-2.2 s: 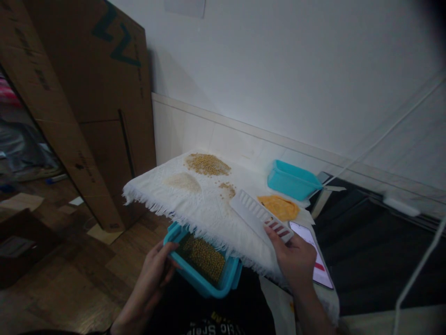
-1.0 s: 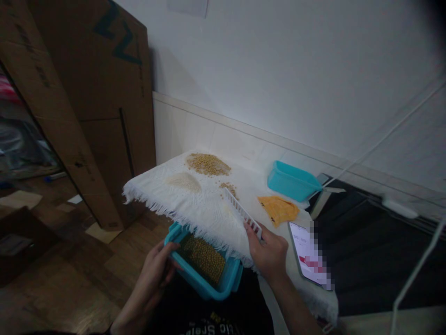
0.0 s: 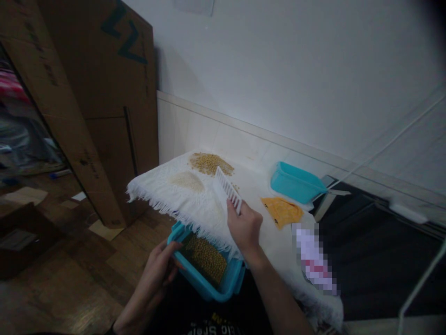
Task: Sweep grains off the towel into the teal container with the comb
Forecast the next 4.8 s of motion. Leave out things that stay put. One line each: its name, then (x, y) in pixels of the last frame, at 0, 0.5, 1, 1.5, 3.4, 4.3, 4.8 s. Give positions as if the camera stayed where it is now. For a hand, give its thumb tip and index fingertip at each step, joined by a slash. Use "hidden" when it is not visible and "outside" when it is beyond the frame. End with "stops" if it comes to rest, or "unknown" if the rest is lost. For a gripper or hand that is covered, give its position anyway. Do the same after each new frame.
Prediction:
white plastic comb: (227, 191) (237, 211) (216, 187) (226, 204) (182, 178) (187, 175) (189, 175)
right hand: (232, 201)/(230, 207) (241, 222)/(237, 221) (216, 198)/(212, 200) (237, 206)/(236, 204) (189, 179)/(192, 178) (195, 177)/(199, 177) (194, 176)/(199, 176)

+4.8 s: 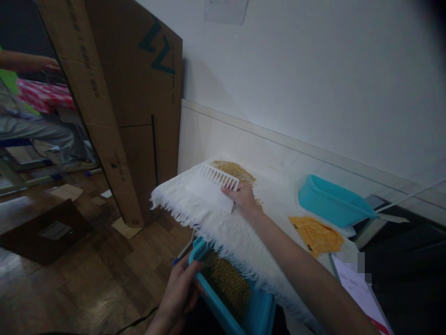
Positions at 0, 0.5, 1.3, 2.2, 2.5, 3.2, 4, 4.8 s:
white plastic comb: (214, 187) (222, 184) (299, 205) (300, 224) (297, 233) (302, 247) (310, 266) (305, 279)
teal container with grains: (230, 290) (232, 289) (235, 292) (242, 303) stops
left hand: (205, 260)/(204, 268) (208, 260)/(205, 268) (213, 263)/(206, 275) (218, 267)/(213, 279) (219, 269)/(215, 277) stops
right hand: (220, 190)/(224, 189) (227, 186)/(230, 186) (289, 201)/(290, 208) (313, 232)/(304, 235) (310, 245)/(298, 240) (317, 266)/(305, 258) (335, 299)/(320, 284) (329, 311)/(309, 294)

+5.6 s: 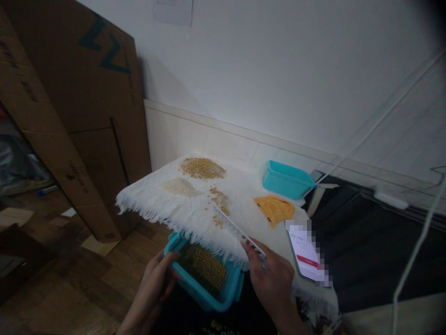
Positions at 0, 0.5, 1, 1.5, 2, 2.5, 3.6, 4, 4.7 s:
white plastic comb: (236, 230) (238, 229) (231, 231) (228, 235) (232, 242) (240, 228) (242, 237) (238, 240) (237, 257)
right hand: (248, 245)/(243, 241) (249, 238)/(243, 237) (242, 239)/(237, 239) (238, 240)/(233, 239) (245, 248)/(238, 246) (250, 235)/(247, 234) (253, 245)/(249, 244) (248, 248)/(242, 246) (247, 262)/(239, 259)

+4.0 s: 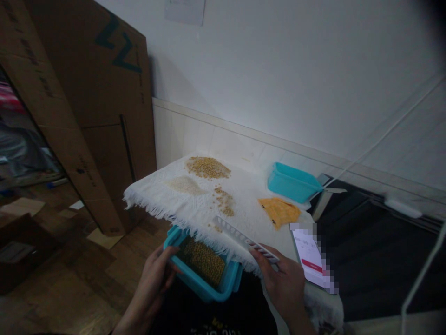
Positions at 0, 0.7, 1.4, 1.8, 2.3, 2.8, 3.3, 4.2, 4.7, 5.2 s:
white plastic comb: (244, 240) (243, 256) (230, 204) (225, 206) (222, 210) (220, 232) (248, 220) (240, 219) (237, 221) (236, 224)
teal container with grains: (202, 264) (203, 265) (201, 263) (197, 260) (194, 260) (192, 258) (198, 262) stops
left hand: (179, 245)/(176, 253) (180, 245)/(176, 254) (178, 244)/(175, 252) (175, 242)/(171, 251) (172, 243)/(168, 250) (170, 242)/(166, 248) (177, 244)/(173, 254) (176, 244)/(174, 252) stops
right hand: (255, 248)/(248, 246) (254, 262)/(246, 259) (236, 210)/(236, 213) (233, 212)/(232, 213) (230, 217)/(229, 218) (230, 237)/(224, 234) (256, 229)/(254, 227) (250, 228)/(248, 226) (245, 230)/(244, 228) (245, 232)/(243, 230)

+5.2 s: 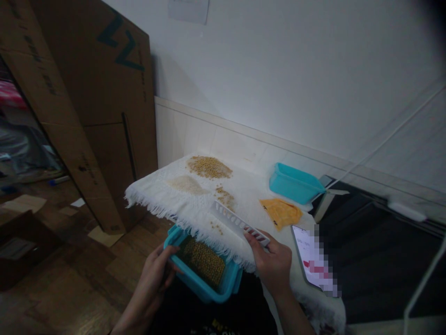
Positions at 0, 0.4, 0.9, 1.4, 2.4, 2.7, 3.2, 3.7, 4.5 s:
white plastic comb: (238, 224) (235, 229) (236, 237) (257, 228) (261, 233) (262, 237) (256, 234) (250, 232) (245, 240)
right hand: (248, 233)/(245, 231) (244, 238)/(241, 235) (248, 243)/(243, 242) (265, 240)/(264, 236) (268, 245)/(269, 242) (269, 250)/(269, 247) (264, 246)/(262, 243) (258, 242)/(257, 239) (256, 251)/(251, 247)

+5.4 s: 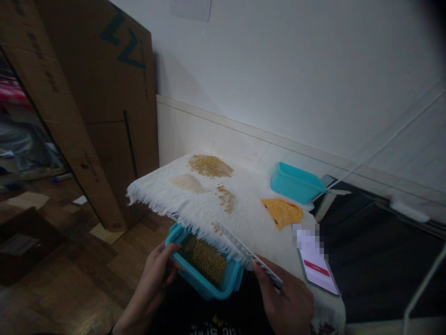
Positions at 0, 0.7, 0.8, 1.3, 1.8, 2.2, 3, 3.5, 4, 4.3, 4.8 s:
white plastic comb: (248, 255) (254, 223) (254, 224) (249, 224) (242, 220) (236, 226) (250, 221) (245, 221) (240, 221) (236, 222) (244, 223)
right hand: (259, 265)/(251, 262) (261, 233)/(262, 231) (261, 236)/(261, 232) (257, 235)/(257, 233) (250, 231)/(249, 228) (246, 235)/(243, 233) (258, 232)/(257, 229) (252, 229)/(251, 225) (249, 231)/(246, 228) (246, 233)/(242, 229) (251, 233)/(250, 231)

